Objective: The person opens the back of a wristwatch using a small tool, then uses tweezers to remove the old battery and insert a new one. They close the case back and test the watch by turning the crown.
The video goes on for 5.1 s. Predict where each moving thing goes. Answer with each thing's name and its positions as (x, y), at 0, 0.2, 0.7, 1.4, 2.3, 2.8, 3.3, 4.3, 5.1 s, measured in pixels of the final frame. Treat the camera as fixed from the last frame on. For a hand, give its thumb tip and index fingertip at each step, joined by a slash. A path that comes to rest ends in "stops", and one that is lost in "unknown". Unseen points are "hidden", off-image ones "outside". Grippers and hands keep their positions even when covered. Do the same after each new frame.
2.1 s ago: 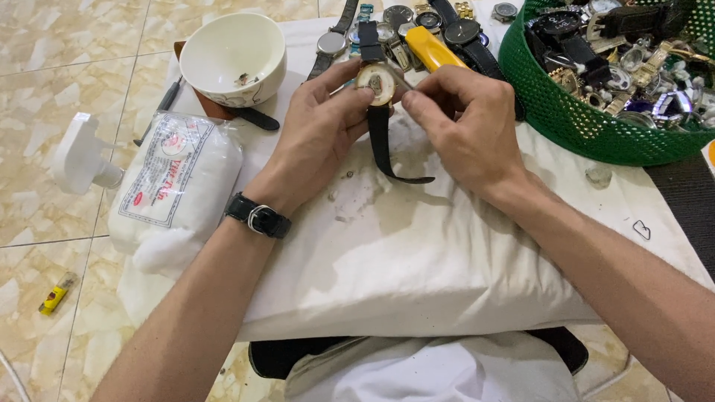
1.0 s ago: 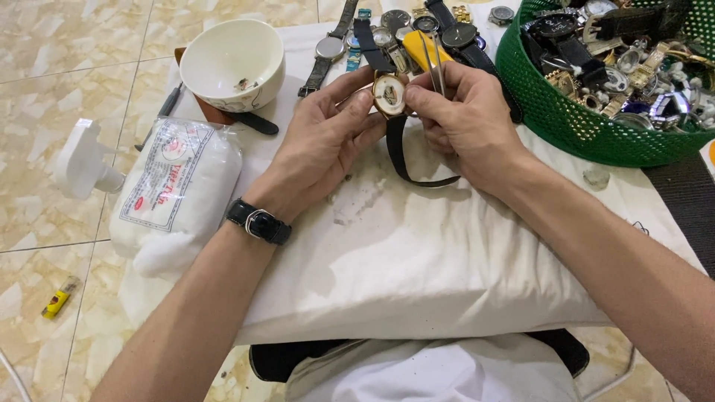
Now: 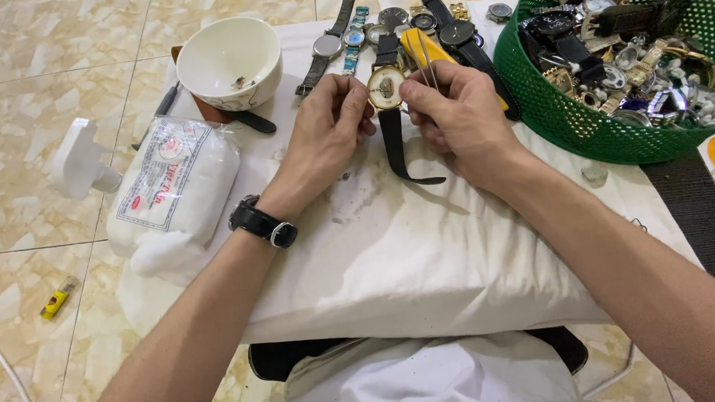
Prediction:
gold wristwatch with black strap: (385, 88) (387, 91) (386, 94) (387, 94) (385, 95) (383, 97) (382, 98) (385, 100) (384, 104)
metal tweezers: (427, 63) (419, 63) (420, 66) (420, 67) (417, 67) stops
left hand: (364, 93)/(367, 97) (366, 92)/(366, 101) (365, 93)/(364, 105) (365, 95)/(356, 88) (362, 99)/(360, 91) (359, 97)/(351, 91) (360, 97)/(351, 88) (368, 114)/(344, 94) (369, 118)/(349, 86)
right hand: (406, 88)/(407, 90) (405, 90)/(401, 94) (402, 94)/(401, 94) (403, 93)/(402, 95) (400, 95)/(399, 95) (400, 95)/(398, 99) stops

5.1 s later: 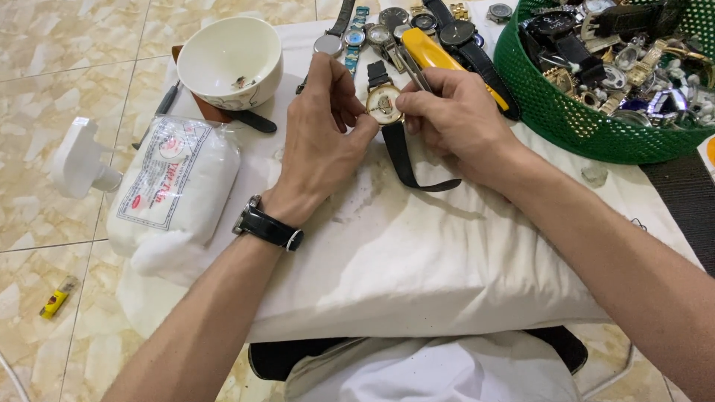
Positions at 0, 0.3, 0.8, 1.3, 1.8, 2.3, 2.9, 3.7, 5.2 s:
gold wristwatch with black strap: (384, 104) (391, 104) (395, 104) (367, 75) (360, 66) (381, 87) (396, 92) (382, 81) (380, 81)
metal tweezers: (414, 71) (412, 67) (412, 73) (463, 64) (479, 61) (427, 68) (429, 63) (430, 63) (436, 66)
left hand: (369, 118)/(349, 87) (366, 128)/(378, 47) (394, 127)/(396, 86) (374, 92)/(351, 74) (350, 79)/(340, 43) (383, 108)/(371, 63) (393, 114)/(392, 68) (383, 104)/(370, 59) (377, 98)/(373, 60)
right hand: (402, 99)/(402, 103) (411, 90)/(408, 105) (410, 89)/(412, 107) (463, 32)/(439, 45) (470, 38)/(460, 40) (402, 107)/(405, 99) (411, 108)/(412, 93) (408, 105)/(410, 94) (409, 100)/(413, 92)

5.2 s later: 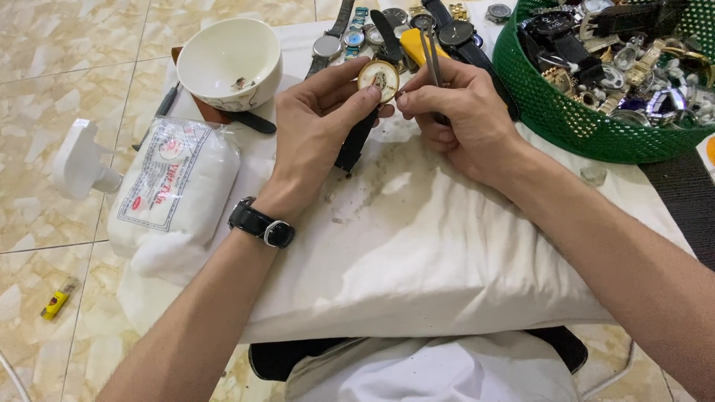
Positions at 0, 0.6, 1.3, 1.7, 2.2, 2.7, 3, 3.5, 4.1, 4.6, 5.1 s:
left hand: (375, 99)/(371, 61) (368, 91)/(373, 70) (368, 95)/(369, 68) (367, 91)/(366, 64) (365, 95)/(366, 72) (370, 96)/(366, 74) (370, 97)/(369, 74) (378, 91)/(370, 70) (352, 80)/(366, 69) (358, 87)/(366, 73) (355, 85)/(361, 68)
right hand: (408, 101)/(411, 93) (409, 97)/(414, 93) (406, 100)/(412, 94) (409, 91)/(410, 88) (406, 96)/(409, 93) (405, 99)/(411, 93) (404, 99)/(407, 96) (400, 99)/(404, 96) (406, 88)/(399, 88) (400, 97)/(397, 96) (398, 91)/(395, 89)

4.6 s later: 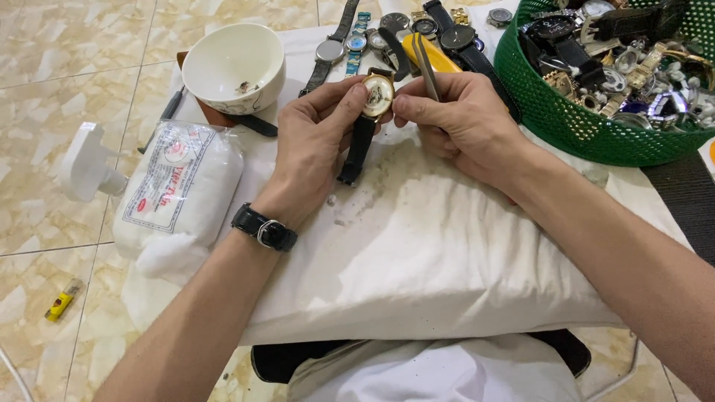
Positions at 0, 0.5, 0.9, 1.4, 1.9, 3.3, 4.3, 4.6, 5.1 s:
gold wristwatch with black strap: (375, 95) (373, 90) (370, 92) (378, 94) (379, 94) (374, 89) (347, 80) (334, 91) (313, 87)
metal tweezers: (428, 73) (426, 70) (424, 70) (422, 66) (417, 65) (431, 73) (439, 83) (415, 75) (387, 142)
left hand: (361, 93)/(369, 80) (358, 92)/(364, 75) (360, 90)/(358, 72) (365, 91)/(366, 74) (368, 92)/(368, 74) (353, 95)/(361, 73) (334, 75)/(348, 74) (323, 65)/(343, 62) (293, 59)/(322, 59)
right hand: (402, 103)/(399, 102) (400, 97)/(398, 96) (397, 100)/(396, 99) (399, 102)/(401, 96) (403, 98)/(400, 100) (404, 97)/(399, 90) (428, 66)/(405, 74) (417, 102)/(416, 70) (398, 121)/(399, 114)

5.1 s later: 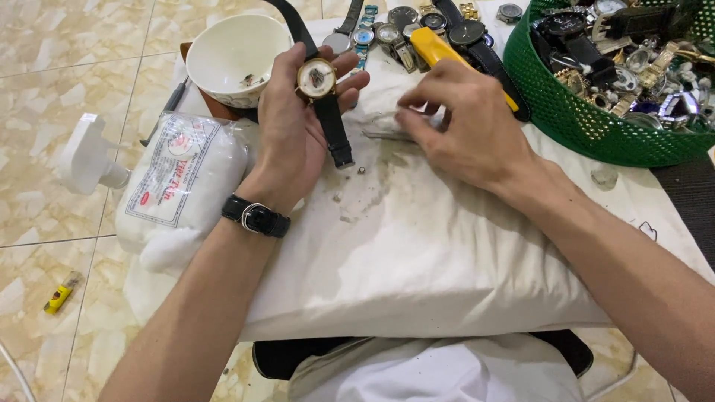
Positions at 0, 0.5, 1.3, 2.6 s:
gold wristwatch with black strap: (316, 78) (343, 88) (382, 91) (386, 95)
round silver watch case back: (423, 101) (427, 101) (383, 89) (387, 92)
left hand: (297, 49)/(326, 49) (314, 68)/(348, 68) (368, 81)/(393, 78) (382, 96)/(389, 74)
right hand: (403, 115)/(403, 108) (429, 102)/(415, 78) (402, 85)/(397, 72) (395, 91)/(399, 101)

